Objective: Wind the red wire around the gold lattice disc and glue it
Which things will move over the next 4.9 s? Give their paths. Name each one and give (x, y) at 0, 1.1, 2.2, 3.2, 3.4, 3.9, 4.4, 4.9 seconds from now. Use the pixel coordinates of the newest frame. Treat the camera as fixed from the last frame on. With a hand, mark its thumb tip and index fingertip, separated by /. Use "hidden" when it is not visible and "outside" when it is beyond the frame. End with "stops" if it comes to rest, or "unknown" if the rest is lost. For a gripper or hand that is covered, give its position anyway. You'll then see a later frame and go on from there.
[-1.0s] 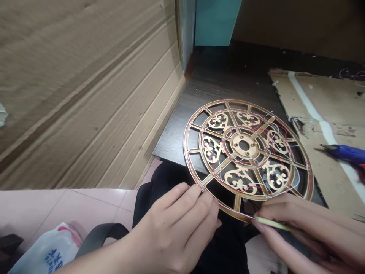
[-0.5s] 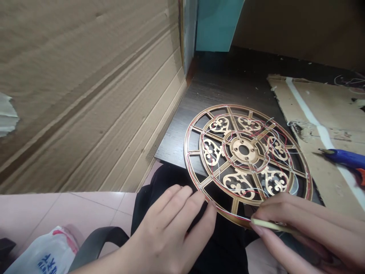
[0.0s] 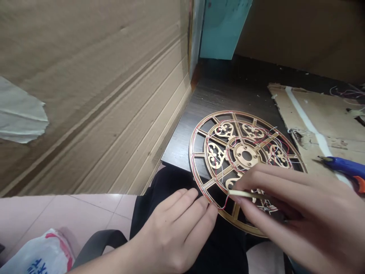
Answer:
thin wooden stick: (251, 196) (217, 177) (223, 182) (225, 183) (228, 183) (224, 179) (212, 170) (208, 170)
thin red wire: (223, 205) (205, 191) (209, 195) (209, 196) (208, 196) (206, 196) (201, 189) (198, 185)
left hand: (207, 222)/(217, 208) (203, 233)/(215, 212) (202, 221)/(213, 206) (202, 212)/(207, 206) (201, 210)/(208, 204) (199, 206)/(207, 204) (203, 215)/(205, 204) (200, 218)/(202, 208)
right hand: (244, 192)/(233, 192) (212, 179)/(207, 188) (218, 186)/(220, 198) (214, 185)/(217, 199) (209, 187)/(212, 195) (205, 190)/(206, 193) (204, 176)/(205, 189) (201, 176)/(203, 186)

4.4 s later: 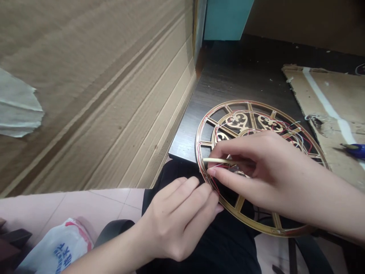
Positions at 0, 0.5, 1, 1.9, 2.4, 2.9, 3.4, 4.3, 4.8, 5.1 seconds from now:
thin wooden stick: (225, 161) (220, 162) (218, 163) (219, 162) (219, 162) (218, 163) (218, 163) (224, 165) (221, 164) (220, 169)
thin red wire: (212, 181) (209, 178) (206, 175) (206, 176) (206, 177) (205, 177) (205, 178) (207, 180) stops
left hand: (215, 207)/(217, 197) (211, 210)/(214, 200) (210, 211)/(215, 200) (207, 212)/(216, 197) (208, 211)/(214, 198) (208, 213)/(214, 199) (207, 215)/(214, 200) (210, 211)/(215, 200) stops
right hand: (215, 168)/(218, 182) (212, 168)/(215, 179) (210, 169)/(216, 178) (210, 169)/(215, 179) (209, 169)/(211, 179) (209, 169)/(211, 179) (209, 170)/(213, 179) (217, 169)/(221, 180) (211, 174)/(217, 178) (211, 175)/(212, 185)

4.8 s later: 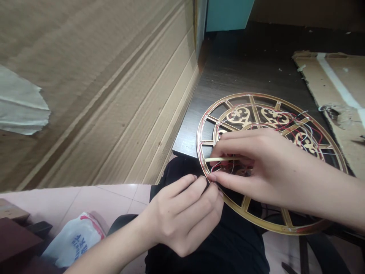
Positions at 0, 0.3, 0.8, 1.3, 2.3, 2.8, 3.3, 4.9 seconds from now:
thin wooden stick: (226, 159) (224, 165) (223, 164) (224, 163) (225, 160) (226, 160) (226, 160) (232, 152)
thin red wire: (210, 175) (209, 177) (210, 178) (211, 178) (216, 183) (217, 186) stops
left hand: (214, 206)/(220, 195) (214, 204)/(219, 195) (214, 205)/(218, 196) (214, 204)/(219, 193) (211, 196)/(215, 185) (209, 190)/(212, 182) (208, 193)/(213, 184) (217, 204)/(215, 184)
right hand: (215, 169)/(222, 173) (215, 171)/(216, 180) (218, 169)/(224, 178) (219, 168)/(217, 175) (219, 167)/(220, 175) (221, 166)/(225, 176) (227, 165)/(229, 175) (232, 160)/(234, 167)

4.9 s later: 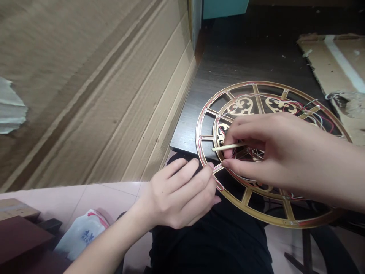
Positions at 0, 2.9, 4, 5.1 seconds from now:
gold lattice disc: (267, 130) (249, 132) (248, 104) (245, 103)
thin wooden stick: (231, 146) (238, 151) (289, 158) (280, 177)
thin red wire: (218, 183) (227, 184) (257, 168) (254, 169)
left hand: (216, 199)/(214, 180) (229, 224)/(237, 209) (243, 184)/(257, 176) (234, 179)/(247, 168)
right hand: (231, 155)/(233, 162) (240, 169)/(246, 163) (285, 158)/(280, 167) (281, 177)/(269, 171)

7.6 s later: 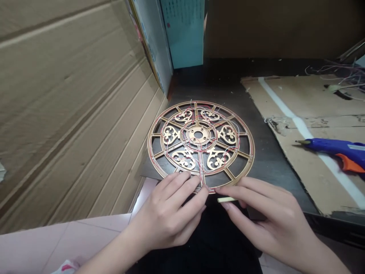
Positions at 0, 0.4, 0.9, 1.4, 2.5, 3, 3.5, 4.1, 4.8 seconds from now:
gold lattice disc: (198, 135) (199, 135) (198, 133) (202, 128) (207, 121) stops
thin wooden stick: (229, 199) (229, 199) (229, 198) (224, 190) (243, 179) (247, 178) (247, 176) (251, 173) (274, 164)
thin red wire: (212, 190) (212, 190) (211, 189) (216, 182) (229, 170) (229, 171) (227, 171) (230, 171) (233, 168)
left hand: (199, 203)/(206, 190) (197, 204)/(207, 191) (194, 204)/(207, 191) (199, 192)/(217, 182) (218, 189)/(227, 169) (222, 194)/(228, 174) (220, 194)/(228, 173) (224, 197)/(231, 173) (224, 193)/(231, 171)
right hand: (232, 197)/(216, 192) (232, 197)/(215, 193) (229, 199)/(214, 193) (229, 194)/(215, 190) (245, 179)/(229, 171) (244, 179)/(231, 174) (243, 178)/(227, 171) (243, 174)/(230, 177) (277, 162)/(264, 167)

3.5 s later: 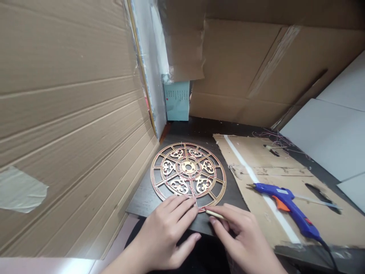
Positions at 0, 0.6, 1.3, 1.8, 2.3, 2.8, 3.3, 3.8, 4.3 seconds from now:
thin wooden stick: (217, 215) (220, 213) (235, 205) (238, 206) stops
blue hot glue gun: (282, 196) (282, 196) (282, 196) (282, 196) (282, 196) (296, 196) (314, 206) (350, 223) (254, 197)
right hand: (213, 216)/(203, 210) (213, 213)/(206, 217) (235, 203)/(229, 207) (248, 205)/(245, 200) (284, 202)/(299, 204) (292, 205)/(301, 207) (297, 213)/(323, 224) (330, 233)/outside (254, 213)/(265, 206)

